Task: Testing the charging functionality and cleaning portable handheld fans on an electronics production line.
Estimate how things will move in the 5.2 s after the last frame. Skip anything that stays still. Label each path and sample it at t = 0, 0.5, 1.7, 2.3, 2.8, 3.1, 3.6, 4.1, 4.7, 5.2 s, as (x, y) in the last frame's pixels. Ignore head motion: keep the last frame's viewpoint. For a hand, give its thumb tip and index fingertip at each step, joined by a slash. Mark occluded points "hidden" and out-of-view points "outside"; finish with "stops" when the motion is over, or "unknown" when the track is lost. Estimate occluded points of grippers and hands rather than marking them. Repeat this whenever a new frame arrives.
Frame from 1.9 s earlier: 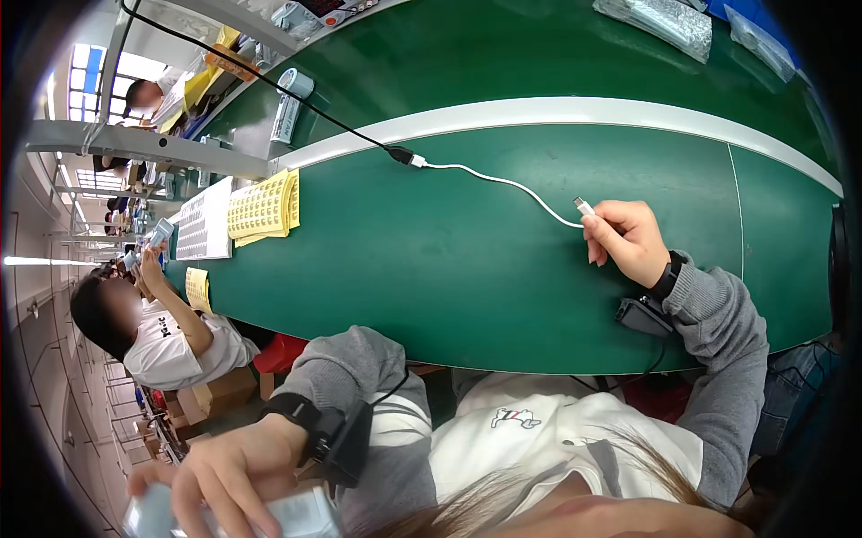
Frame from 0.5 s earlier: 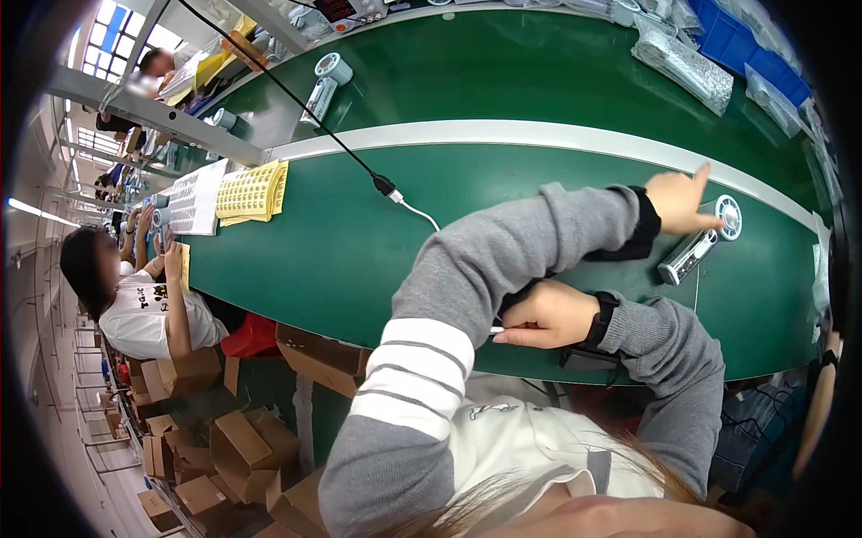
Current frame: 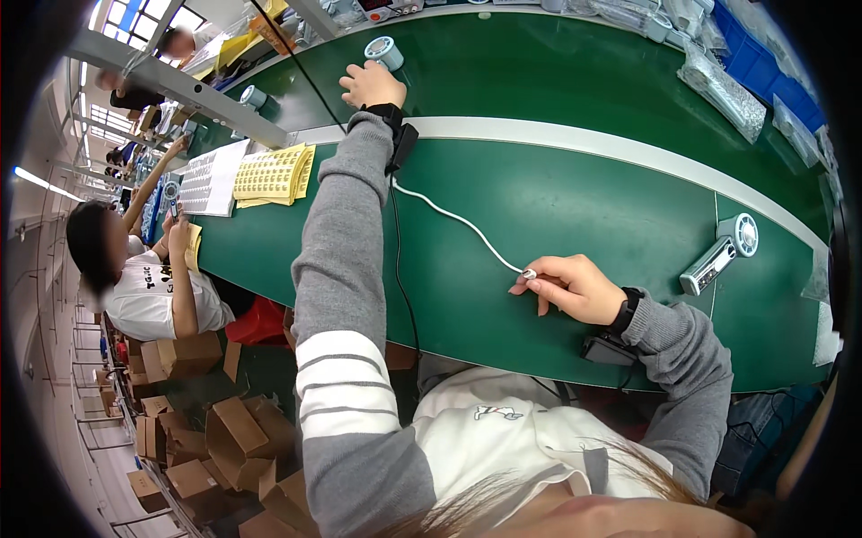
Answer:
white USB charging cable: (465, 222) (471, 221) (542, 222) (497, 175) (493, 174) (491, 173) (492, 174) (524, 187) stops
light blue handheld fan: (379, 65) (424, 54) (541, 120) (563, 143) (539, 144) (534, 145) (532, 153) (446, 109) (204, 409) (151, 333)
left hand: (392, 80)/(373, 73) (432, 61)/(429, 68) (541, 142)/(550, 127) (568, 166)/(568, 152) (570, 175)/(542, 146) (565, 179)/(541, 150) (567, 183)/(546, 159) (449, 109)/(431, 70) (154, 417)/(101, 317) (134, 378)/(101, 239)
right hand: (533, 285)/(526, 289) (536, 280)/(531, 288) (585, 236)/(572, 245) (576, 242)/(567, 251) (591, 233)/(581, 252) (588, 231)/(581, 251) (588, 231)/(579, 250) (578, 235)/(571, 247) (577, 225)/(572, 240) (575, 236)/(570, 253)

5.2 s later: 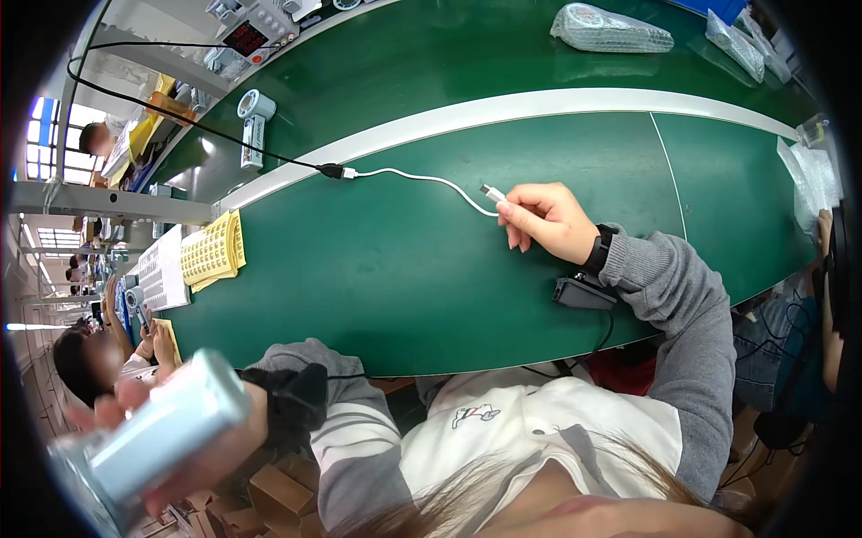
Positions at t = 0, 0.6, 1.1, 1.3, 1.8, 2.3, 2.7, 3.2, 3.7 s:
white USB charging cable: (434, 179) (378, 193) (450, 236) (412, 187) (396, 184) (428, 172) (436, 171) (378, 162) (383, 168)
light blue handheld fan: (146, 441) (617, 120) (663, 140) stops
light blue handheld fan: (253, 128) (253, 128) (253, 128) (253, 128) (308, 68) (324, 51) (318, 58) (358, 76) (368, 77)
left hand: (142, 486)/(75, 380) (634, 122)/(614, 67) (566, 65)/(547, 51) (382, 52)/(363, 44) (328, 87)/(311, 100) (433, 72)/(422, 66) (421, 84)/(422, 61) (447, 97)/(447, 90) (459, 104)/(440, 82)
right hand: (502, 210)/(504, 228) (481, 299)/(498, 288) (485, 285)/(500, 275) (469, 231)/(476, 242) (465, 208)/(467, 223) (485, 170)/(482, 188) (487, 162)/(484, 182) (483, 173)/(483, 188) (482, 172)/(501, 199)

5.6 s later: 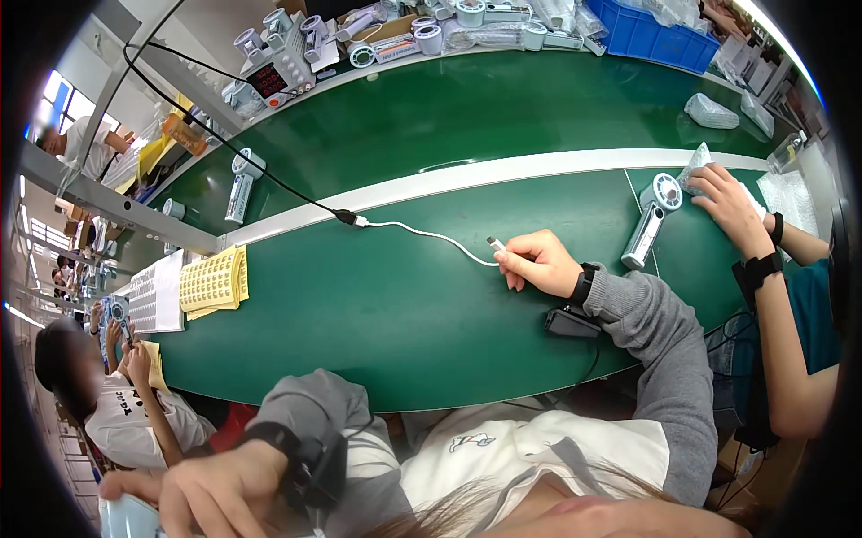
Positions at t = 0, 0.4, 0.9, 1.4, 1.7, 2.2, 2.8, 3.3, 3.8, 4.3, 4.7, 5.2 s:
white USB charging cable: hidden (433, 235) (466, 308) (467, 318) (421, 279) (415, 273) (416, 271) (393, 262) (405, 267) (402, 271) (405, 271) (421, 272)
light blue handheld fan: (141, 519) (249, 208) (582, 182) (612, 199) stops
light blue handheld fan: (242, 184) (242, 184) (242, 184) (242, 184) (242, 184) (242, 184) (242, 184) (242, 184) (242, 184) (242, 184) (242, 184) (372, 86)
left hand: outside/(125, 513) (242, 226)/(200, 172) (595, 173)/(558, 122) (540, 70)/(526, 43) unknown

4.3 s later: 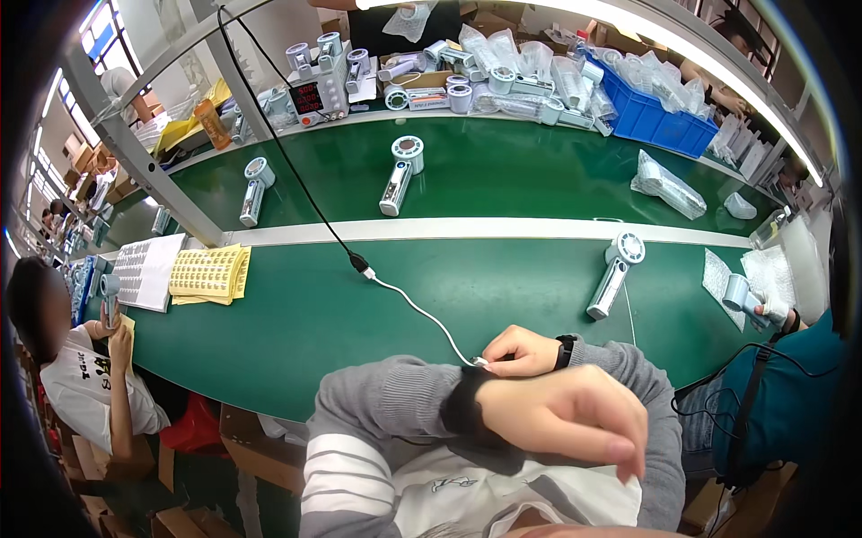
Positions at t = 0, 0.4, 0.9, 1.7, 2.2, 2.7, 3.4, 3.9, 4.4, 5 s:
white USB charging cable: (423, 312) (425, 313) (439, 317) (464, 303) (431, 260) (428, 287) (426, 262) (441, 273) (442, 273) (396, 305)
light blue handheld fan: (400, 175) (400, 175) (449, 142) (481, 197) (491, 215) (480, 218) (469, 225) (90, 369) (169, 405) (575, 282)
left hand: (622, 455)/(635, 472) (409, 174)/(392, 174) (446, 167)/(456, 175) (488, 228)/(493, 200) (504, 242)/(505, 222) (502, 249)/(487, 228) (501, 234)/(497, 235) (108, 372)/(95, 271) (136, 438)/(113, 324) (578, 287)/(574, 232)
right hand: (488, 373)/(497, 381) (484, 374)/(495, 383) (483, 361)/(484, 376) (500, 311)/(495, 329) (511, 304)/(511, 323) (518, 292)/(519, 318) (504, 305)/(506, 322) (492, 310)/(497, 330) (487, 312)/(492, 331) (469, 405)/(487, 396)

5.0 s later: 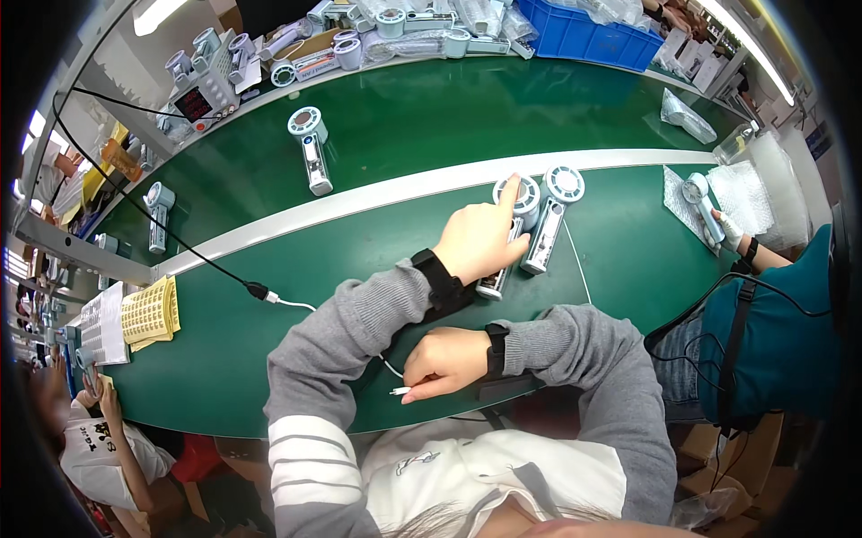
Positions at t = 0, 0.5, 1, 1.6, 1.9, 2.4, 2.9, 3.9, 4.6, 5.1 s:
white USB charging cable: (304, 305) (370, 351) (346, 300) (309, 271) (315, 268) (317, 267) (317, 268) (323, 274) (340, 268) (340, 268)
light blue handheld fan: (509, 234) (541, 221) stops
light blue handheld fan: (312, 149) (312, 149) (339, 128) (352, 189) (361, 195) (361, 199) (363, 198) (354, 205) (88, 448) (100, 505)
left hand: (516, 237)/(500, 173) (466, 148)/(446, 132) (350, 127)/(353, 132) (376, 208)/(375, 186) (381, 211)/(386, 186) (379, 213)/(386, 190) (379, 212)/(387, 188) (384, 219)/(370, 201) (70, 427)/(37, 335) unknown
right hand: (410, 400)/(430, 383) (400, 395)/(422, 381) (397, 334)/(415, 345) (408, 289)/(413, 308) (406, 291)/(415, 308) (407, 290)/(411, 306) (404, 295)/(412, 308) (412, 277)/(427, 304) (398, 299)/(417, 316) (399, 297)/(417, 317)

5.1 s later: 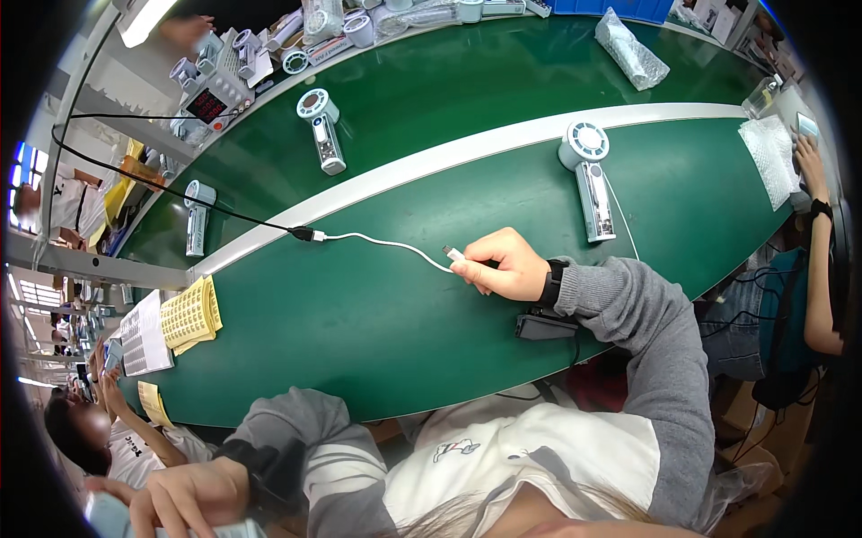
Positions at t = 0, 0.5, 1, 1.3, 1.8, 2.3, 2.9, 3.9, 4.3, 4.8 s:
white USB charging cable: (393, 243) (431, 314) (353, 274) (413, 298) (398, 280) (418, 262) (360, 253) (387, 252) stops
light blue handheld fan: (162, 525) (450, 185) (584, 180) stops
light blue handheld fan: (322, 129) (322, 129) (322, 129) (368, 94) (315, 126) (294, 216) (323, 218) (265, 202) (145, 537) (152, 510)
left hand: (144, 535)/(84, 456) (462, 185)/(402, 122) (595, 178)/(565, 122) (381, 81)/(356, 84) (372, 119)/(365, 109) (399, 190)/(395, 174) (409, 198)/(412, 177) (297, 177)/(291, 175) outside/(94, 494) (128, 521)/(80, 451)
right hand: (458, 267)/(477, 285) (452, 344)/(478, 334) (452, 354)/(480, 341) (452, 346)/(482, 332) (447, 295)/(470, 309) (455, 255)/(470, 275) (454, 262)/(467, 279) (451, 257)/(472, 277) stops

